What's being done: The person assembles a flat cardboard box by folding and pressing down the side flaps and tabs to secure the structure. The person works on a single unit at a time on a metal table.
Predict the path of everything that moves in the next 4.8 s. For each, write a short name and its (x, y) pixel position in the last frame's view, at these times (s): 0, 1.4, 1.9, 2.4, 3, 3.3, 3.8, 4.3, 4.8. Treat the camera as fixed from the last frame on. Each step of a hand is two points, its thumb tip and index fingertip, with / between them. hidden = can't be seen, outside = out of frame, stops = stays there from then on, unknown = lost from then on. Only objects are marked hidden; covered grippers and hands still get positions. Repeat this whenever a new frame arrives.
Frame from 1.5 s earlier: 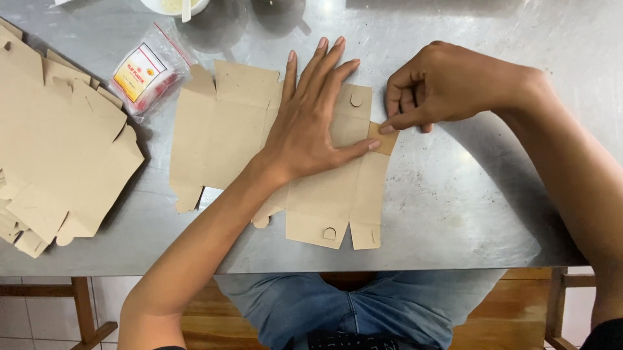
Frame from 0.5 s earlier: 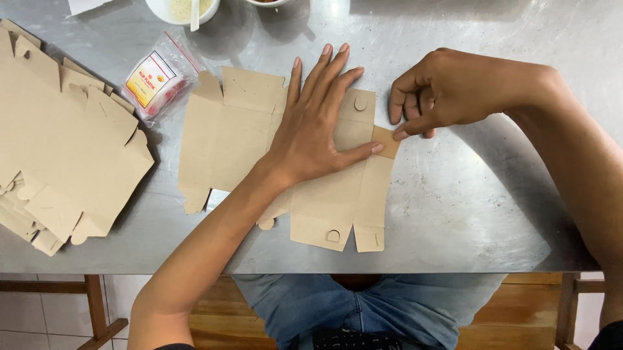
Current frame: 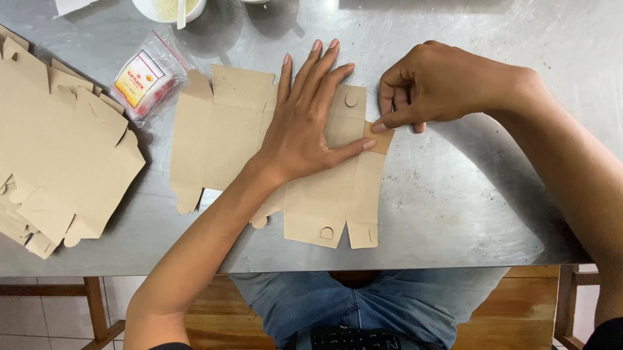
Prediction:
left hand: (377, 141)/(352, 66) (377, 141)/(354, 68) (376, 142)/(353, 68) (377, 141)/(353, 68) (376, 142)/(353, 68) (376, 141)/(354, 69) (377, 141)/(354, 69) (378, 141)/(360, 70) (368, 252)/(377, 174)
right hand: (379, 130)/(397, 127) (397, 133)/(393, 123) (378, 125)/(399, 126) (386, 134)/(399, 126) (391, 133)/(397, 125) (381, 130)/(398, 127) (377, 129)/(394, 124) (394, 133)/(397, 126) (399, 129)/(395, 124)

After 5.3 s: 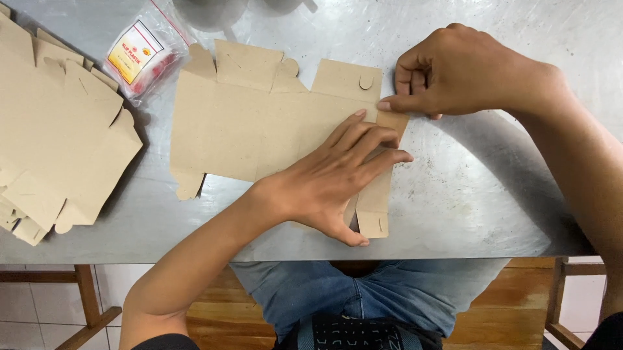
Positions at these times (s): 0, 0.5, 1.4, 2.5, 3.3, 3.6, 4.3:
left hand: (364, 250)/(405, 158) (374, 196)/(377, 132) (378, 194)/(387, 92) (379, 197)/(393, 86) stops
right hand: (388, 103)/(421, 109) (397, 147)/(363, 61) (355, 206)/(322, 98) (379, 215)/(327, 98) (350, 209)/(323, 95) (358, 210)/(327, 97) (360, 207)/(327, 96)

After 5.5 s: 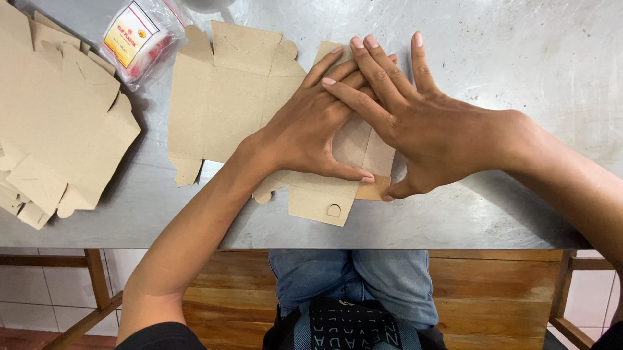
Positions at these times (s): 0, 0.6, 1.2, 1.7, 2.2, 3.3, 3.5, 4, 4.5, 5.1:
flat brown cardboard box blank: (285, 121) (286, 121) (287, 122) (286, 121) (287, 120) (289, 125) (284, 125) (283, 131) (273, 133) (272, 130)
left hand: (382, 183)/(399, 77) (382, 184)/(399, 73) (382, 183)/(398, 73) (382, 184)/(399, 76) (384, 184)/(398, 74) (385, 166)/(402, 86) (380, 181)/(395, 67) (362, 210)/(395, 71) (365, 205)/(374, 49) (369, 186)/(360, 21)
right hand: (376, 202)/(328, 78) (357, 200)/(324, 79) (349, 193)/(327, 78) (361, 205)/(327, 80) (363, 204)/(328, 79) (408, 143)/(379, 65) (448, 115)/(455, 66) (408, 97)/(407, 92) (366, 84)/(369, 86) (351, 85)/(348, 66)

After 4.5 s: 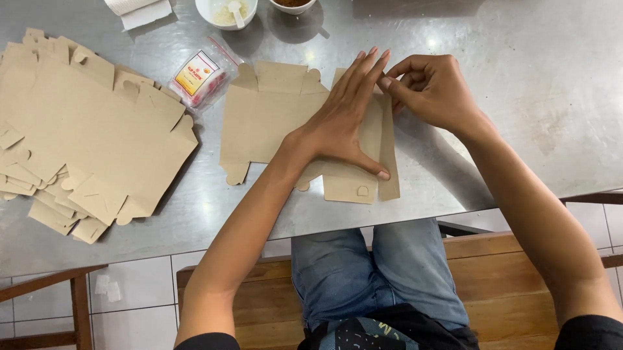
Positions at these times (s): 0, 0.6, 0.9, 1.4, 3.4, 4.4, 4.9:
flat brown cardboard box blank: (313, 129) (313, 126) (318, 124) (318, 124) (322, 136) (323, 134) (333, 135)
left hand: (390, 181)/(386, 57) (395, 155)/(376, 41) (400, 150)/(379, 42) (376, 97)/(366, 48) (366, 113)/(373, 105) (366, 111)/(375, 106) (392, 135)/(393, 139)
right hand: (382, 83)/(383, 86) (368, 89)/(363, 78) (394, 94)/(377, 74) (414, 90)/(406, 85) unknown

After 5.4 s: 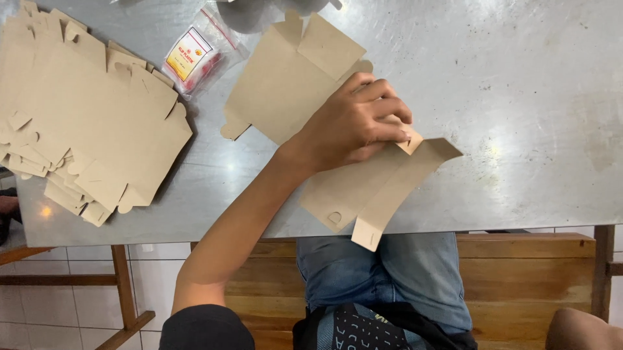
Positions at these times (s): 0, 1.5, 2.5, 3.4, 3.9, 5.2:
flat brown cardboard box blank: (329, 126) (316, 133) (310, 137) stops
left hand: (401, 138)/(399, 140) (366, 157)/(355, 35) stops

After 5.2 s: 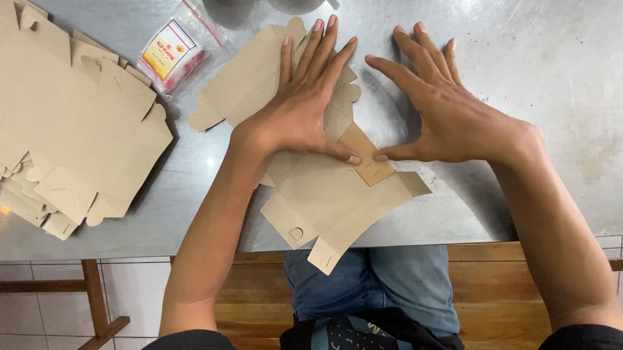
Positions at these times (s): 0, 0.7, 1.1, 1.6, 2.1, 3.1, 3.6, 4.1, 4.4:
right hand: (379, 160)/(365, 58) (375, 155)/(362, 62) (356, 130)/(364, 48) (375, 151)/(372, 53) (387, 169)/(369, 73) (358, 131)/(359, 64) (383, 162)/(370, 72) (376, 156)/(361, 71) (363, 139)/(363, 62)

